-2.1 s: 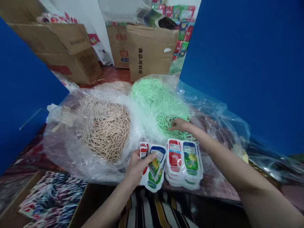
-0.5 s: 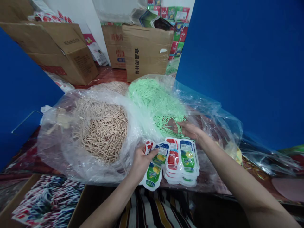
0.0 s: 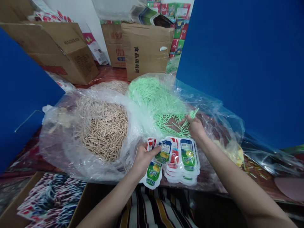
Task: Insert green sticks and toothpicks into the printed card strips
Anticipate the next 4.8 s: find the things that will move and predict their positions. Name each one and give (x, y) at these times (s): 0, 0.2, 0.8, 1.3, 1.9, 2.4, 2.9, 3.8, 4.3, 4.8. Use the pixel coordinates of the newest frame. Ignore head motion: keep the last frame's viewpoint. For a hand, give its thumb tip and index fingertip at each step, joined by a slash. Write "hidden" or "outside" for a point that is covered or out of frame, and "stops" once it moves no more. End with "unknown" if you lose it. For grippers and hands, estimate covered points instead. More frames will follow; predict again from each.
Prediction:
red and green twin-bottle printed pouch: (159, 152) (161, 151) (162, 150) (160, 147) (160, 145) (158, 144) (157, 145) (172, 157) (183, 155) (183, 155)
bunch of green sticks: (190, 118) (187, 119) (177, 123) (175, 126) (171, 128) hidden hidden hidden hidden hidden
left hand: (162, 147)/(160, 147) (164, 147)/(163, 145) (165, 147)/(163, 144) (164, 143)/(162, 141) (163, 139)/(162, 138) (161, 138)/(160, 137) (158, 139)/(158, 138) (167, 155)/(167, 153) (182, 154)/(180, 151) (179, 151)/(177, 155)
right hand: (186, 114)/(182, 119) (184, 114)/(184, 117) (172, 124)/(171, 130) (171, 128)/(163, 132) (175, 121)/(165, 125) (166, 140)/(164, 127) (161, 146)/(162, 129) (178, 154)/(181, 136) (193, 152)/(197, 135) (191, 152)/(195, 136)

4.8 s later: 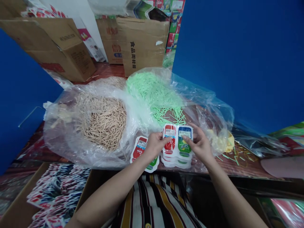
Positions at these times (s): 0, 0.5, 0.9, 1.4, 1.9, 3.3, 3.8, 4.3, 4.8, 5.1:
red and green twin-bottle printed pouch: (145, 155) (145, 155) (143, 152) (133, 153) (117, 157) (105, 152) (106, 151) (105, 147) (105, 147) (104, 145)
bunch of tan toothpick sticks: hidden hidden hidden hidden hidden hidden (111, 124) (100, 110) (97, 119) (96, 123)
left hand: (173, 137)/(172, 141) (142, 149)/(135, 145) (135, 144)/(135, 148) (129, 140)/(132, 143) (116, 149)/(116, 153) (103, 147)/(105, 150) (103, 145)/(105, 147) (104, 141)/(106, 144) (104, 140)/(106, 142) (104, 138)/(105, 139)
right hand: (184, 137)/(188, 124) (186, 136)/(186, 129) (158, 140)/(155, 137) (135, 136)/(136, 138) (116, 136)/(118, 139) unknown

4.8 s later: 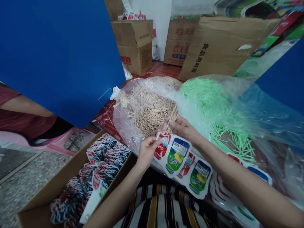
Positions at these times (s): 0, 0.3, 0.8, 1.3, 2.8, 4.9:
red and green twin-bottle printed pouch: (171, 151) (170, 149) (172, 147) (177, 147) (188, 155) (148, 147)
bunch of tan toothpick sticks: (171, 120) (168, 124) (169, 127) hidden hidden hidden
left hand: (162, 140)/(161, 142) (162, 139)/(161, 139) (164, 138)/(163, 138) (169, 140)/(166, 139) (184, 156)/(181, 151) (143, 137)/(143, 137)
right hand: (170, 122)/(167, 122) (166, 129)/(162, 130) (171, 123)/(165, 123) (179, 123)/(170, 117) (188, 148)/(182, 134) (165, 136)/(163, 138)

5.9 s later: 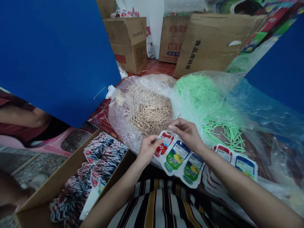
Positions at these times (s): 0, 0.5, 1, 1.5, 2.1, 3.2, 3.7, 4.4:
red and green twin-bottle printed pouch: (170, 151) (170, 152) (172, 153) (173, 153) (187, 148) (196, 156) stops
left hand: (164, 139)/(164, 140) (164, 140)/(164, 141) (167, 141)/(165, 141) (167, 140)/(165, 141) (192, 147)/(187, 144) (206, 154)/(198, 152) (205, 151)/(198, 150) (204, 150)/(197, 151)
right hand: (170, 128)/(171, 129) (171, 130)/(170, 119) (170, 134)/(162, 131) (174, 143)/(168, 137) (221, 124)/(219, 130) (222, 142)/(222, 142) (226, 138)/(228, 139) (225, 133)/(224, 138)

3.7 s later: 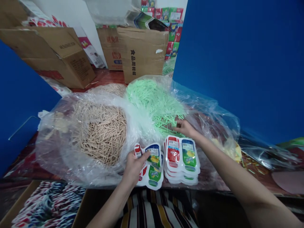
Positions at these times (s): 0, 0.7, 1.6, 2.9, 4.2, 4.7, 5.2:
red and green twin-bottle printed pouch: (147, 158) (147, 159) (152, 154) (150, 151) (150, 148) (152, 148) (159, 151)
bunch of green sticks: (174, 125) (176, 124) (171, 128) (161, 131) hidden hidden hidden
left hand: (152, 151)/(149, 151) (151, 151)/(149, 152) (157, 149)/(155, 149) (154, 144)/(153, 143) (152, 142)/(152, 141) (150, 146)/(150, 143) (156, 148)/(153, 144)
right hand: (172, 128)/(175, 128) (170, 125)/(173, 128) (171, 128)/(165, 134) (158, 135)/(154, 133) unknown

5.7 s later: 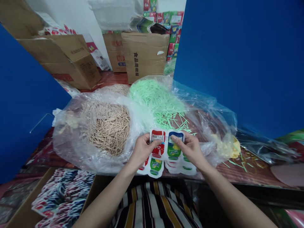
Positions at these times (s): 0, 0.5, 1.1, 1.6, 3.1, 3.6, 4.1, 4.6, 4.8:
red and green twin-bottle printed pouch: (166, 145) (175, 160) (181, 144) (178, 144) (168, 155) (161, 154) (148, 157) (141, 147) (144, 145)
left hand: (163, 141)/(161, 139) (169, 154)/(169, 151) (178, 143)/(176, 140) (173, 141)/(172, 138) (168, 157)/(165, 155) (160, 155)/(157, 152) (148, 156)/(147, 153) (138, 145)/(137, 144) (141, 144)/(140, 141)
right hand: (173, 139)/(176, 143) (183, 161)/(185, 148) (185, 148)/(189, 132) (183, 149)/(182, 146) (172, 148)/(171, 155) (166, 146)/(167, 150) (152, 116)/(153, 121) (147, 145)/(146, 139) (151, 144)/(148, 131)

